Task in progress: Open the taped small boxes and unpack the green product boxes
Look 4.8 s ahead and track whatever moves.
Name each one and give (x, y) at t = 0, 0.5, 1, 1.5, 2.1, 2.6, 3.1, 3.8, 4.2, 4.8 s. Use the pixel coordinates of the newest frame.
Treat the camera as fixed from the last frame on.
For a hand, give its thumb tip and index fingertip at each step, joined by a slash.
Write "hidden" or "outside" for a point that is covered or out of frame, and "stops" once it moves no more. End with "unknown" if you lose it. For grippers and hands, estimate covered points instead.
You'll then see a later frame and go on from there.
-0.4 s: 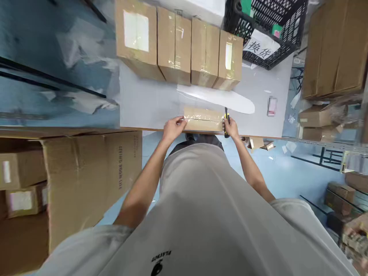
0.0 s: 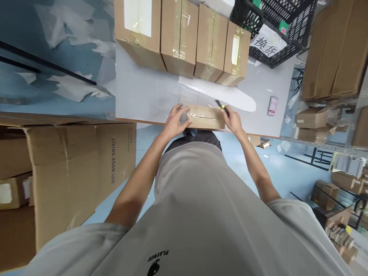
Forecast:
small taped cardboard box: (205, 117) (204, 117) (205, 117) (205, 117) (205, 118) (204, 117) (199, 118) (193, 115) (200, 113) (199, 110)
black and yellow utility knife: (224, 109) (198, 118) (198, 117) (197, 116) (234, 120) (235, 120) (235, 117) (222, 113) (223, 105) (217, 100)
left hand: (192, 121)/(189, 109) (193, 123)/(191, 111) (193, 123)/(191, 110) (193, 123)/(192, 110) (191, 122)/(190, 111) (194, 120)/(188, 109) (188, 115)/(180, 108) (172, 114)/(170, 106) (184, 114)/(182, 112) (188, 106)/(183, 105)
right hand: (221, 109)/(220, 111) (198, 120)/(201, 118) (197, 119)/(200, 117) (199, 115)/(198, 115) (230, 118)/(226, 120) (230, 121)/(230, 121) (233, 120)/(233, 120) (210, 112)/(216, 116) (211, 102)/(215, 107) (210, 101)/(214, 102)

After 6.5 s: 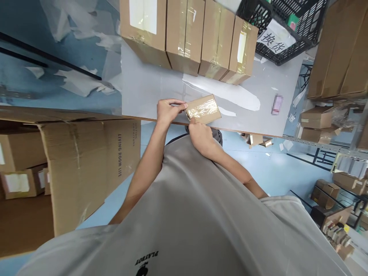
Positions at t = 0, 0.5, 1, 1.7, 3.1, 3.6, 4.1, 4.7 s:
small taped cardboard box: (203, 110) (204, 110) (205, 109) (204, 110) (202, 111) (181, 113) (206, 112) (207, 113)
black and yellow utility knife: (190, 120) (193, 125) (227, 114) (219, 114) (228, 121) (211, 114) (228, 117) (205, 115)
right hand: (196, 125)/(192, 120) (201, 136)/(196, 127) (221, 111)/(222, 116) (217, 114)/(219, 106) (224, 122)/(225, 117) (206, 110)/(204, 114) (225, 117)/(223, 118) (204, 116)/(204, 113)

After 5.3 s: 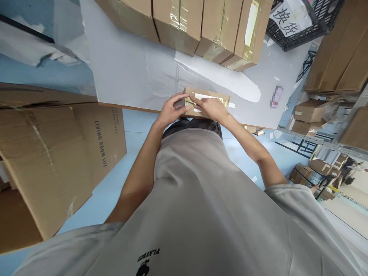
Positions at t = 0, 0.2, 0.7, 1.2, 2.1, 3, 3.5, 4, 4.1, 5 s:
small taped cardboard box: (205, 104) (205, 103) (205, 104) (205, 104) (201, 102) (198, 104) (190, 101) (207, 102) (208, 101) (210, 100)
black and yellow utility knife: (199, 107) (199, 106) (217, 107) (236, 113) (230, 107) (229, 112) (221, 109) (230, 100) (230, 101) (199, 113)
left hand: (190, 109)/(189, 96) (190, 108)/(188, 96) (190, 107)/(187, 95) (191, 106)/(186, 94) (188, 98)/(179, 92) (181, 88)/(176, 95) (161, 79)/(159, 89) (189, 92)/(190, 90) (189, 92)/(190, 89) (196, 94)/(193, 89)
right hand: (195, 107)/(191, 94) (195, 106)/(189, 90) (213, 108)/(201, 92) (234, 111)/(223, 102) (229, 109)/(220, 101) (227, 111)/(225, 110) (212, 100)/(216, 108) (221, 101)/(223, 103) (221, 101)/(223, 103) (198, 112)/(198, 100)

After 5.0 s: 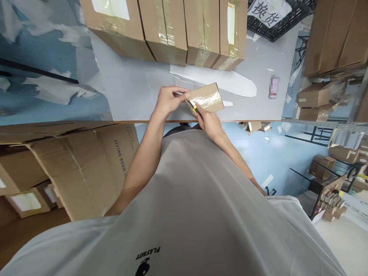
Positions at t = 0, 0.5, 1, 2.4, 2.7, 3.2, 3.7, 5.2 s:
small taped cardboard box: (206, 100) (205, 100) (205, 102) (205, 103) (204, 104) (205, 104) (205, 103) (191, 99)
black and yellow utility knife: (197, 114) (192, 111) (196, 118) (222, 105) (221, 102) (222, 105) (231, 110) (243, 101)
left hand: (192, 97)/(189, 93) (189, 97)/(189, 94) (188, 97)/(189, 94) (217, 105)/(218, 105) (216, 106)/(219, 105) (213, 105)/(216, 105) (211, 105)/(213, 104) (170, 99)/(164, 95)
right hand: (196, 113)/(194, 102) (194, 113)/(195, 106) (200, 122)/(197, 119) (220, 108)/(220, 101) (222, 108)/(220, 102) (225, 113)/(221, 111) (230, 113)/(230, 108) (217, 90)/(211, 93)

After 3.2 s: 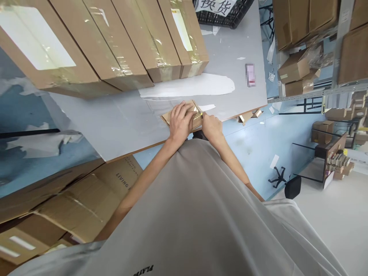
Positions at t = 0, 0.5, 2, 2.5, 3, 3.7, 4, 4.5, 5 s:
small taped cardboard box: (185, 117) (185, 116) (171, 116) (189, 105) (189, 103) (189, 106) (190, 107) stops
black and yellow utility knife: (202, 114) (212, 115) (223, 100) stops
left hand: (193, 115)/(197, 114) (192, 116)/(193, 114) (149, 124)/(142, 121) (168, 105)/(165, 105) (183, 120)/(186, 117) (182, 125)/(185, 117) (177, 127)/(175, 120) (181, 117)/(181, 110) (190, 109)/(185, 104)
right hand: (207, 120)/(203, 118) (213, 117)/(212, 111) (193, 98)/(189, 102) (208, 96)/(204, 95) (204, 80)/(202, 82) (196, 102)/(193, 101) (209, 103)/(204, 99) (211, 104)/(205, 101) (206, 101)/(201, 102)

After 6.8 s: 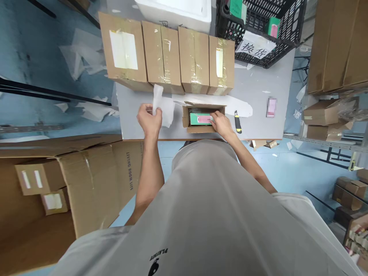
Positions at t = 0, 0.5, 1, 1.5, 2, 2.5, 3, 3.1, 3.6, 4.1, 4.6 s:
white foam wrapping sheet: (163, 107) (178, 125) stops
green product box: (202, 119) (198, 119) (198, 118) (201, 117) (203, 122) (218, 117) (250, 118) (252, 118) (262, 109) (275, 102) (270, 108)
left hand: (158, 109)/(156, 108) (190, 118)/(190, 110) (187, 121)/(191, 112) (186, 121)/(190, 110) (186, 110)/(191, 113) (197, 109)/(203, 112) (209, 121)/(214, 119) (212, 124)/(215, 120) (227, 123)/(216, 115) (234, 119)/(220, 112) (227, 119)/(217, 106)
right hand: (212, 120)/(209, 116) (210, 119)/(204, 113) (209, 117)/(204, 111) (214, 123)/(209, 108) (219, 127)/(211, 112) (208, 127)/(215, 105) (231, 118)/(221, 110) (234, 117)/(222, 113) (238, 111)/(232, 95) (232, 108)/(240, 88) (241, 109)/(239, 89)

